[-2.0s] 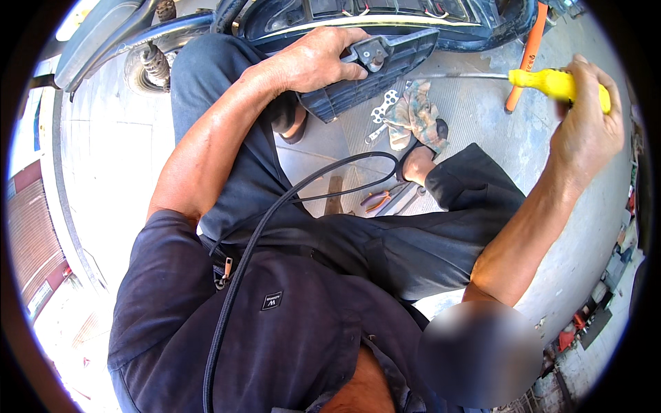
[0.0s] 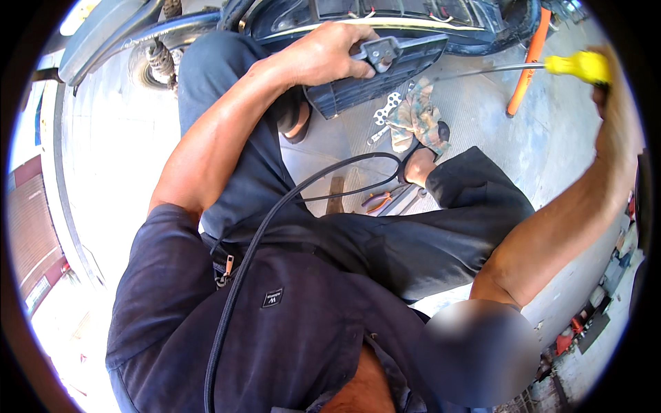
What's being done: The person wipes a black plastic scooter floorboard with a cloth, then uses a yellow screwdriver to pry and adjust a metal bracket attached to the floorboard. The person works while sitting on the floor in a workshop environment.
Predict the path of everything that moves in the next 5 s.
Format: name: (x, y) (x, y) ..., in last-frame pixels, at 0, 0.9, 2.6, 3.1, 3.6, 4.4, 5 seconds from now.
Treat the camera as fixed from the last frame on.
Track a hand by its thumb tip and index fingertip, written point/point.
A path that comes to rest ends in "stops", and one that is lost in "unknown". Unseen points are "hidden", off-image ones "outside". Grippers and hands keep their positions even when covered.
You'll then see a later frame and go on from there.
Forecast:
yellow-handled screwdriver: (556, 65) (500, 63) (588, 64) (558, 7) (539, 9) (508, 17) (502, 16)
black plastic floorboard panel with metal bracket: (377, 78) (386, 65) stops
left hand: (370, 72)/(378, 41) (374, 50)/(391, 30) (376, 50)/(385, 33) (376, 49)/(384, 34) (378, 52)/(389, 34) stops
right hand: (592, 49)/(592, 60) (536, 28)/(540, 40) unknown

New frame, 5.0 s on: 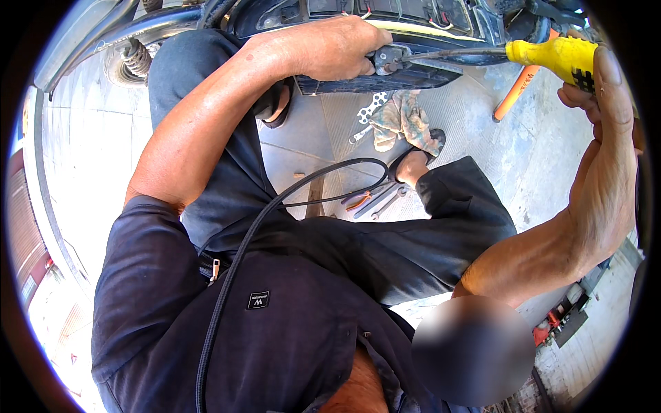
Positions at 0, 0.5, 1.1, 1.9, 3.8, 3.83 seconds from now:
left hand: (367, 65)/(381, 45) (368, 64)/(379, 46) (365, 64)/(380, 46) (366, 65)/(382, 47) (371, 77)/(382, 51) (372, 77)/(382, 50)
right hand: (590, 78)/(593, 67) (582, 73)/(591, 66) (584, 72)/(583, 60) (584, 74)/(591, 65) (588, 81)/(587, 56) (587, 81)/(586, 56)

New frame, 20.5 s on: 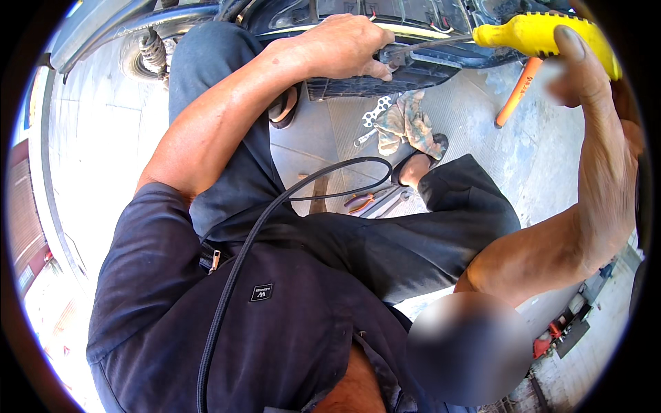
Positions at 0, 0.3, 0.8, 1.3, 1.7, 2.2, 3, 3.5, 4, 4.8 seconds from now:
right hand: (569, 38)/(571, 26) (587, 54)/(588, 44) (557, 28)/(563, 17) (577, 40)/(580, 30) (570, 39)/(574, 27) (569, 33)/(573, 22) (572, 36)/(577, 25) (564, 28)/(571, 16) (570, 31)/(576, 19) (547, 12)/(559, 1)

